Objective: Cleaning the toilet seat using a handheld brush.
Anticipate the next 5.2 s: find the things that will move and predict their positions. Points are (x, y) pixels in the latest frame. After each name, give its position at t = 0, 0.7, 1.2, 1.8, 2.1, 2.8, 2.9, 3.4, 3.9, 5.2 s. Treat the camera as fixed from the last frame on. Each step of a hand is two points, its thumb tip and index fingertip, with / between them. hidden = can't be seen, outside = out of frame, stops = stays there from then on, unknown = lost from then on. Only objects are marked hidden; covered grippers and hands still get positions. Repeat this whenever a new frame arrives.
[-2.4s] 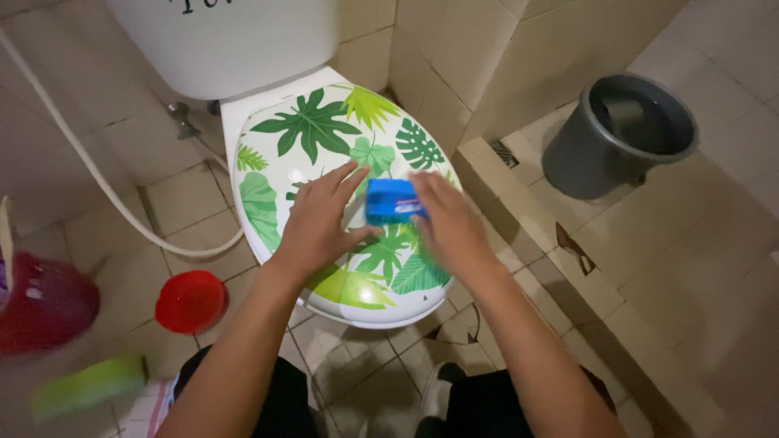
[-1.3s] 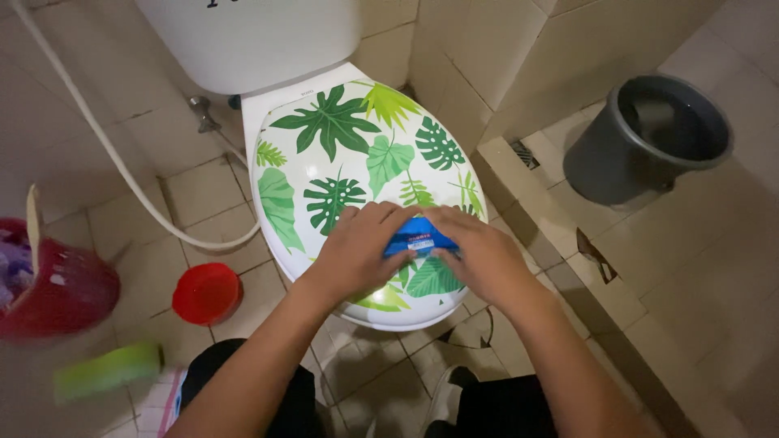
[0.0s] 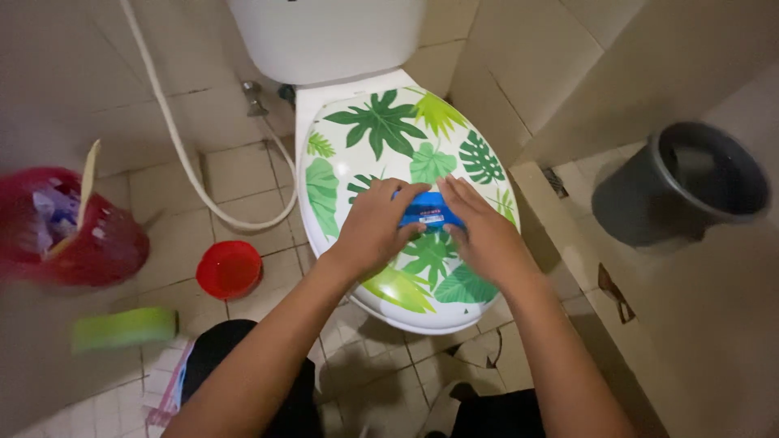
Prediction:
blue handheld scrub brush: (427, 211) (371, 210) (350, 201) (351, 199) (355, 200) (359, 198) (360, 207) (358, 207) (365, 199) (380, 228)
left hand: (422, 233)/(427, 187) (368, 229)/(364, 188) (347, 223)/(345, 179) (346, 220)/(344, 175) (351, 221)/(350, 178) (357, 221)/(351, 172) (355, 227)/(353, 179) (354, 224)/(352, 177) (362, 219)/(362, 171) (363, 208)/(361, 161)
right hand: (446, 232)/(439, 183) (403, 223)/(381, 175) (378, 221)/(357, 168) (372, 227)/(361, 165) (380, 229)/(366, 176) (384, 224)/(369, 168) (385, 235)/(368, 173) (378, 227)/(371, 173) (385, 217)/(376, 167) (404, 244)/(388, 195)

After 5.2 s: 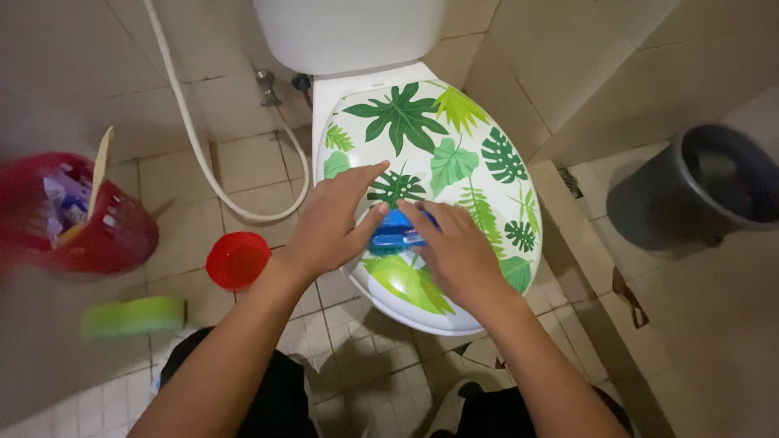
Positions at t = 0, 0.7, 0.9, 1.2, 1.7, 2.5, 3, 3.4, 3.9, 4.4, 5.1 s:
blue handheld scrub brush: (399, 230) (399, 236) (444, 201) (391, 241) (401, 226) (402, 216) (390, 225) (402, 219) (423, 203) (436, 198) (415, 217)
left hand: (384, 210)/(384, 162) (380, 204)/(387, 177) (376, 202)/(381, 177) (368, 197)/(375, 172) (365, 200)/(371, 175) (367, 200)/(376, 175) (370, 202)/(378, 180) (369, 204)/(377, 181) (368, 202)/(374, 180) (372, 207)/(379, 185) (371, 208)/(378, 184)
right hand: (423, 248)/(409, 197) (421, 257)/(402, 208) (452, 227)/(443, 177) (418, 257)/(396, 209) (420, 246)/(407, 194) (419, 241)/(402, 191) (409, 244)/(391, 196) (420, 240)/(408, 188) (433, 228)/(424, 176) (442, 223)/(437, 172) (433, 240)/(423, 186)

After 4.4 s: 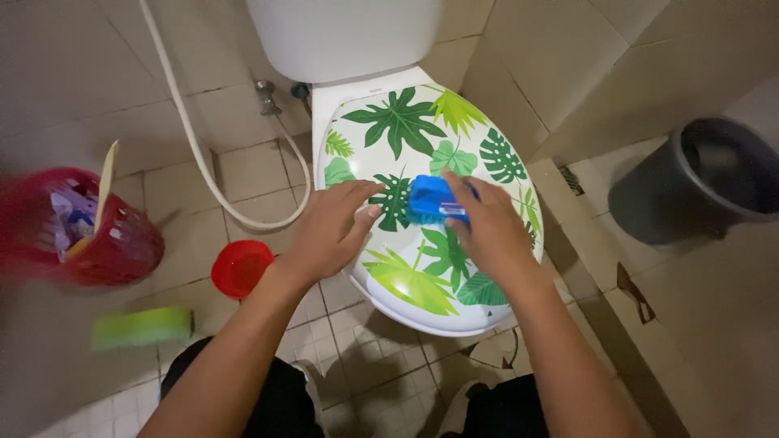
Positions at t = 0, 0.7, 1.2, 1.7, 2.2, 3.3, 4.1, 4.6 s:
blue handheld scrub brush: (439, 201) (418, 220) (437, 208) (418, 246) (404, 215) (380, 215) (384, 195) (411, 220)
left hand: (375, 210)/(382, 189) (375, 211)/(381, 187) (386, 218)/(391, 187) (412, 270)/(418, 217) (393, 235)/(403, 188) (373, 234)/(379, 193) (375, 217)/(386, 174) (400, 240)/(417, 192)
right hand: (446, 225)/(440, 174) (436, 242)/(426, 189) (447, 231)/(443, 177) (438, 270)/(435, 217) (428, 228)/(420, 192) (396, 233)/(391, 190) (399, 215)/(397, 175) (424, 236)/(425, 194)

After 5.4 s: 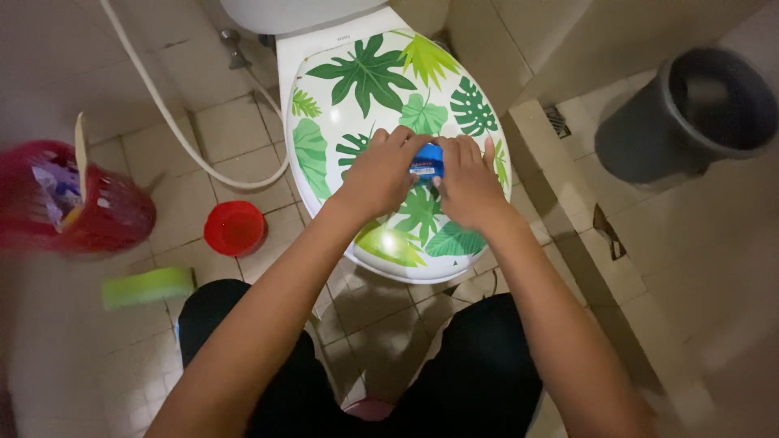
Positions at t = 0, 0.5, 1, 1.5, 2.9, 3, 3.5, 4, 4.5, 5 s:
blue handheld scrub brush: (426, 162) (448, 169) (450, 184) (461, 190) (472, 178) (471, 180) (469, 165) (449, 171) (414, 214) (377, 201)
left hand: (415, 184)/(432, 141) (434, 192)/(456, 148) (440, 204)/(460, 160) (445, 206)/(467, 167) (460, 200)/(481, 162) (461, 199)/(481, 161) (460, 185)/(480, 146) (440, 194)/(460, 155) (403, 235)/(417, 193) (370, 223)/(376, 177)
right hand: (438, 185)/(439, 144) (453, 192)/(459, 149) (459, 204)/(464, 162) (466, 208)/(474, 167) (478, 201)/(485, 164) (478, 201)/(487, 164) (475, 190)/(483, 148) (456, 196)/(464, 155) (429, 228)/(432, 192) (404, 217)/(396, 179)

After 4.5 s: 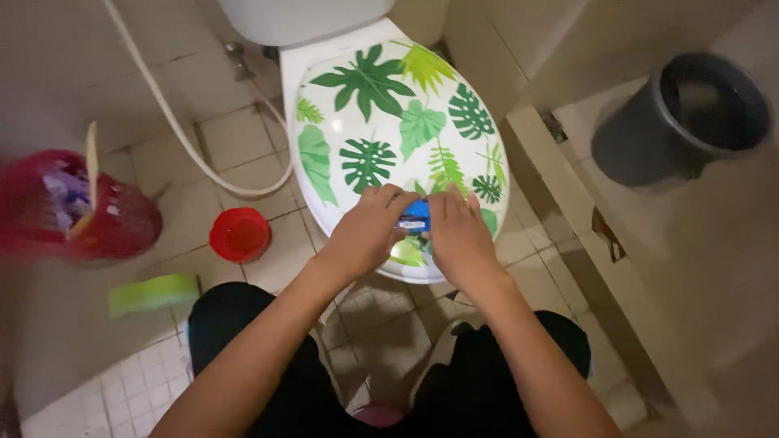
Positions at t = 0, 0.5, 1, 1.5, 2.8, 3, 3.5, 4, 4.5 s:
blue handheld scrub brush: (414, 217) (379, 204) (366, 199) (361, 207) (334, 74) (334, 72) (357, 125) (370, 117) (400, 139)
left hand: (404, 236)/(417, 195) (372, 224)/(378, 181) (363, 220)/(366, 178) (359, 227)/(360, 188) (335, 85)/(333, 42) (333, 84)/(331, 40) (355, 141)/(356, 99) (369, 133)/(375, 93) (397, 159)/(402, 120)
right hand: (429, 231)/(431, 196) (405, 220)/(396, 183) (387, 216)/(379, 179) (379, 224)/(373, 186) (356, 97)/(341, 55) (357, 94)/(343, 52) (376, 145)/(367, 104) (389, 138)/(386, 104) (413, 163)/(411, 125)

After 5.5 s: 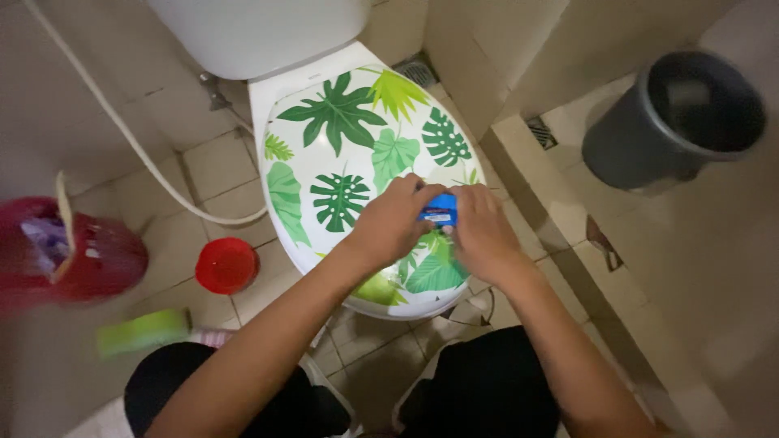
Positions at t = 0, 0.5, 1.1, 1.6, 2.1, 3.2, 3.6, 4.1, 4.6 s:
blue handheld scrub brush: (439, 211) (444, 196) (444, 194) (440, 208) (438, 203) (454, 227) (465, 205) (460, 211) (463, 213)
left hand: (432, 228)/(442, 190) (439, 217)/(450, 178) (440, 214)/(451, 176) (434, 228)/(445, 189) (428, 220)/(445, 184) (445, 247)/(460, 207) (457, 226)/(475, 188) (456, 231)/(471, 192) (458, 232)/(473, 193)
right hand: (447, 230)/(450, 190) (455, 218)/(457, 180) (455, 216)/(456, 176) (438, 238)/(451, 187) (435, 221)/(451, 182) (457, 246)/(470, 204) (467, 227)/(479, 186) (463, 233)/(476, 192) (462, 231)/(475, 190)

